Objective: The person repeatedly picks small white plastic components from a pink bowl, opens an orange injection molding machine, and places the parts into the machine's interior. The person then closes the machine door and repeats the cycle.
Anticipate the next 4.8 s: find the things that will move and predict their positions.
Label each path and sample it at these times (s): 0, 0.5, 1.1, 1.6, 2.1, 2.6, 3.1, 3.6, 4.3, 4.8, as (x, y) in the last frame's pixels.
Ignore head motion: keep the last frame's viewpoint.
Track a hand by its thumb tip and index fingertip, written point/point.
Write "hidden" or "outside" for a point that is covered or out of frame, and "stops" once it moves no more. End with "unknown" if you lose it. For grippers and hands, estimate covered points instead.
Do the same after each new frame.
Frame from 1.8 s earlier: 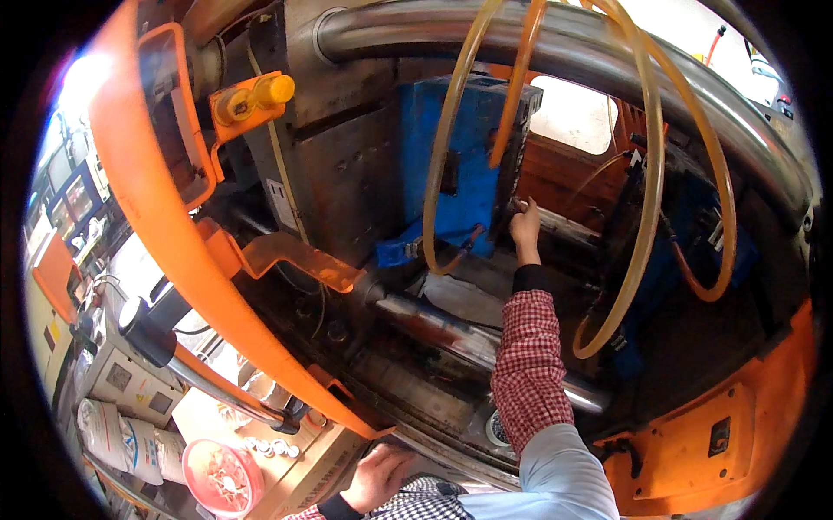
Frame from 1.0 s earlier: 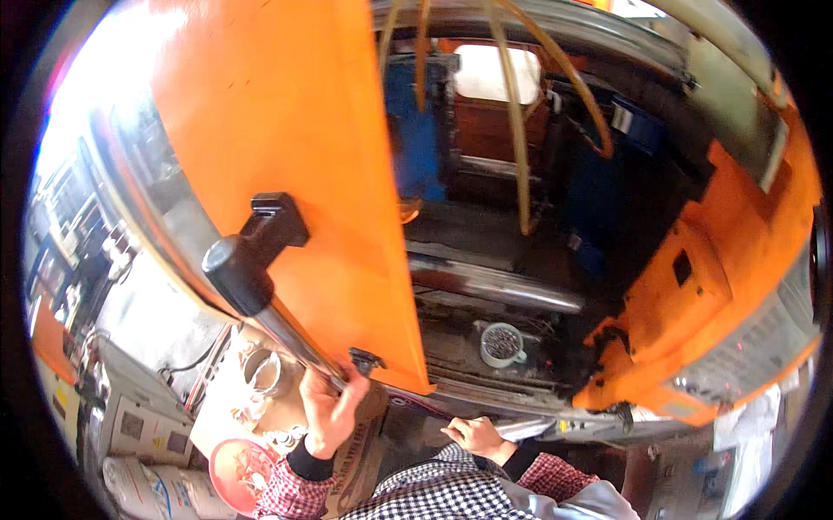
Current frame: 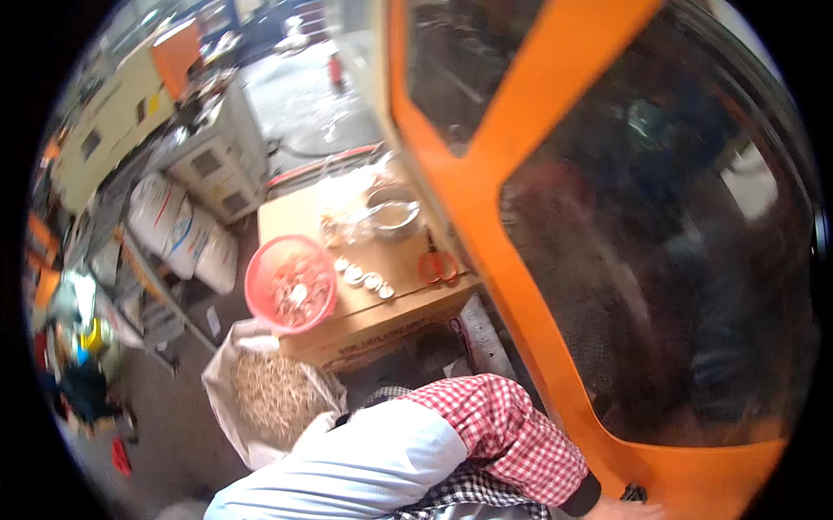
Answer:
orange sliding machine door: (625, 260) (322, 102) stops
white plastic runner with discs: (363, 278) (357, 277) (283, 274) (247, 301) (275, 304) (240, 286) (245, 288) (250, 295) (270, 281) (260, 302)
left hand: outside (346, 354)/(349, 353) (293, 297)/(302, 293) (267, 313)/(270, 309) (274, 324)/(273, 314) (262, 306)/(267, 305) (265, 303)/(275, 301) (263, 299)/(265, 294) (274, 298)/(267, 289) (274, 305)/(277, 300)
right hand: (477, 392)/(481, 390) (372, 274)/(375, 260) (317, 261)/(311, 258) (292, 315)/(288, 316) (292, 302)/(296, 313) (267, 295)/(262, 293) (283, 301)/(266, 288) (276, 285)/(275, 286) (286, 252)/(295, 249) (266, 278)/(259, 274)

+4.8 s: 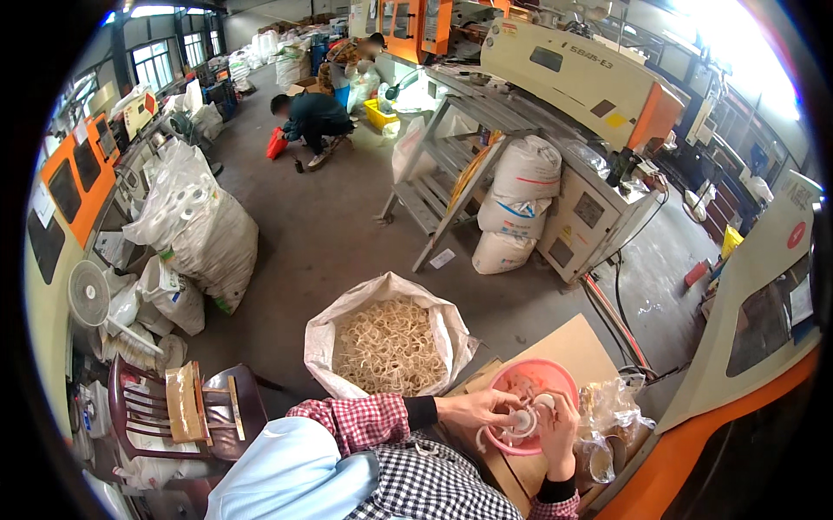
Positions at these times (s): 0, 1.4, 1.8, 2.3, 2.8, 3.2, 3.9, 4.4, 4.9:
white plastic runner with discs: (523, 419) (514, 403) (513, 408) (521, 407) (501, 391) (499, 388) (501, 392) (503, 382) (428, 364)
left hand: (517, 420)/(520, 417) (498, 409)/(504, 402) (505, 407)/(503, 407) (516, 413)/(521, 399) (506, 392)/(510, 398) (501, 391)/(506, 396) (497, 387)/(499, 397) (501, 388)/(504, 389) (423, 374)/(425, 369)
right hand: (543, 405)/(546, 397) (536, 399)/(524, 406) (529, 410)/(531, 404) (528, 410)/(534, 394) (522, 397)/(522, 386) (513, 420)/(510, 399) (515, 415)/(512, 409) (528, 402)/(516, 409) (560, 408)/(557, 416)

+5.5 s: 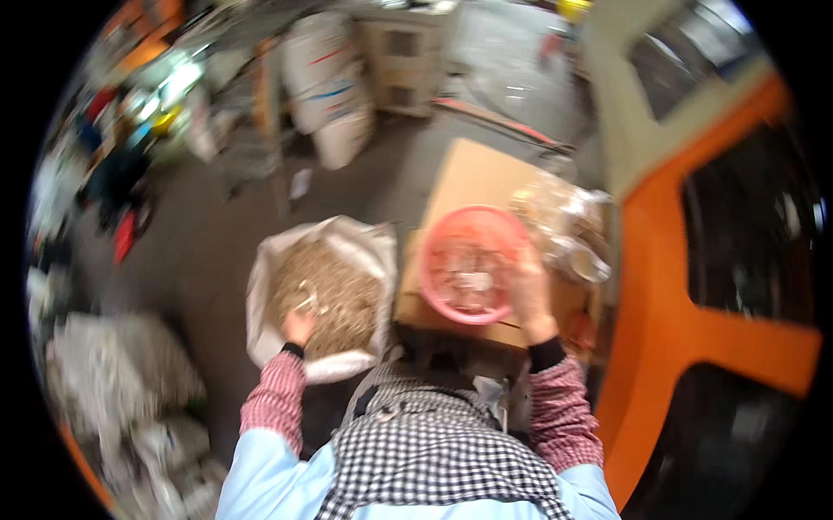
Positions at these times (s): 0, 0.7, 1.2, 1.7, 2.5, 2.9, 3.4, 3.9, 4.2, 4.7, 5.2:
orange sliding machine door: (709, 331) (709, 331) (709, 331) hidden (770, 349) (770, 306) (781, 407) stops
white plastic runner with discs: hidden hidden hidden hidden hidden hidden hidden (765, 428) (765, 428) (749, 426) (617, 460)
left hand: (314, 311)/(305, 314) outside outside outside (653, 454)/(664, 446) (674, 412)/(686, 393) (625, 474)/(640, 464) (623, 454)/(620, 463) (615, 462)/(611, 464) (588, 456)/(585, 463) (551, 403)/(550, 411)
right hand: (506, 260)/(514, 250) outside unknown

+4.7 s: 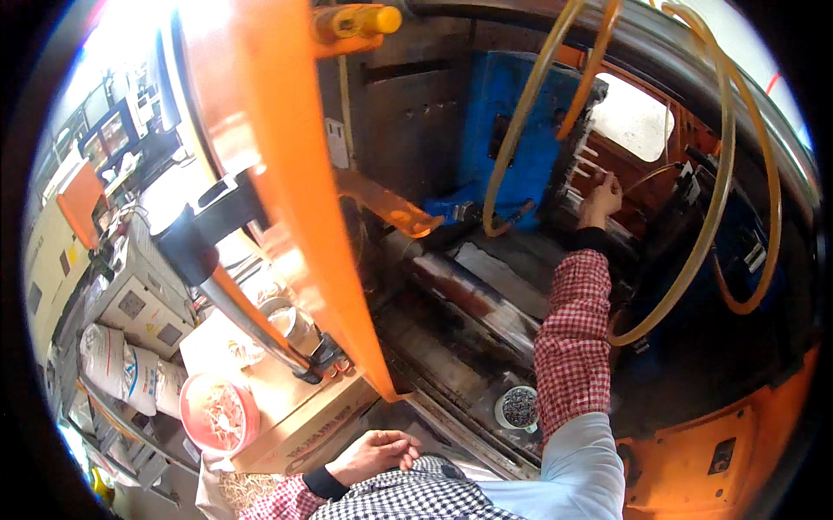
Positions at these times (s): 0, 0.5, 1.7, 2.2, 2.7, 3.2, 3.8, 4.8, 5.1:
white plastic runner with discs: (582, 173) (394, 431) (291, 404) stops
left hand: (404, 441)/(418, 445) (315, 444)/(329, 447) (434, 431)/(452, 433) (472, 381)/(487, 375) (474, 374)/(487, 368) (469, 372)/(484, 367) (469, 360)/(482, 363) (463, 348)/(476, 363) (458, 354)/(470, 369)
right hand: (613, 175)/(611, 175) (474, 443)/(474, 437) (446, 442)/(447, 437) (564, 239)/(563, 232) (567, 192)/(578, 182) (565, 190)/(579, 182) (558, 202)/(565, 190) (577, 188)/(584, 180) (573, 173)/(589, 167)

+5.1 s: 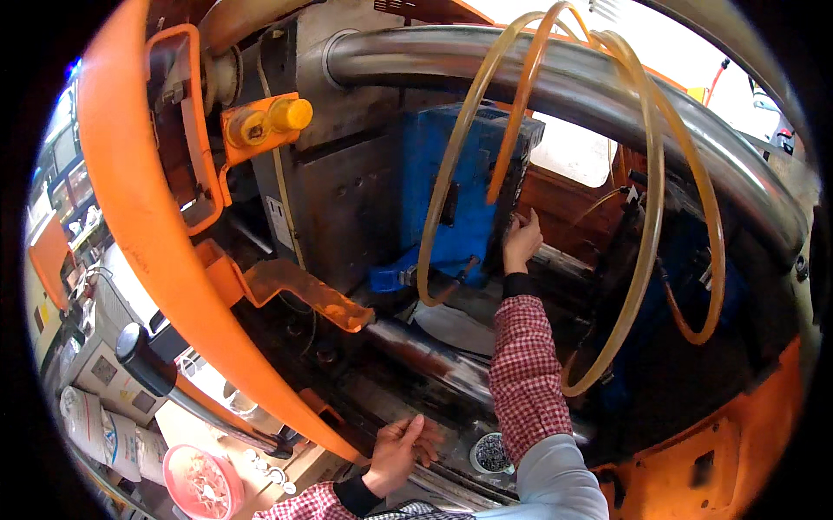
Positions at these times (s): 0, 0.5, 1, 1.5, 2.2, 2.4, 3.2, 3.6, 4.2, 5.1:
orange sliding machine door: (163, 273) (163, 273) (163, 273) (163, 273) (163, 273) (163, 273) (163, 273) (163, 273) (163, 273) (212, 230)
left hand: (419, 416)/(433, 428) (422, 416)/(436, 426) (419, 405)/(432, 422) (426, 393)/(447, 412) (418, 419)/(432, 436) (419, 420)/(435, 435) (421, 406)/(449, 426) (416, 424)/(441, 435) (413, 448)/(416, 460) (281, 415)/(281, 416)
right hand: (517, 219)/(533, 210) (518, 218)/(532, 206) (489, 293)/(495, 277) (442, 407)/(440, 396) (523, 194)/(525, 193) (522, 195)/(524, 192) (437, 423)/(434, 413) (523, 246)/(524, 241) (528, 172)/(530, 169) (421, 455)/(418, 443)

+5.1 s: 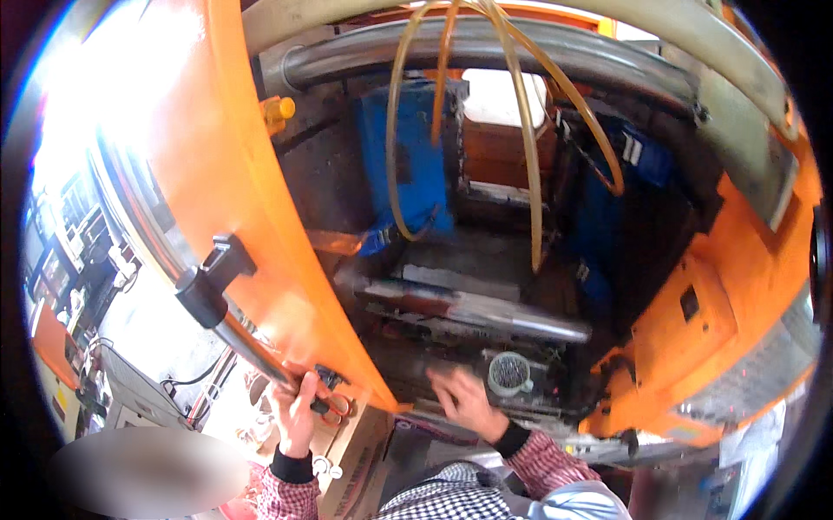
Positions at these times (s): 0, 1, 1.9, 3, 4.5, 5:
orange sliding machine door: (221, 221) (519, 287) (242, 331) stops
white plastic runner with discs: (323, 465) (323, 465) (305, 464) outside outside (221, 516)
left hand: (311, 372)/(311, 375) (650, 460)/(650, 440) outside outside outside outside/(241, 518)
right hand: (443, 385)/(436, 373) (486, 483)/(487, 473) (306, 455)/(308, 450) (263, 511)/(264, 514) (249, 511)/(246, 507) (234, 486)/(230, 478)

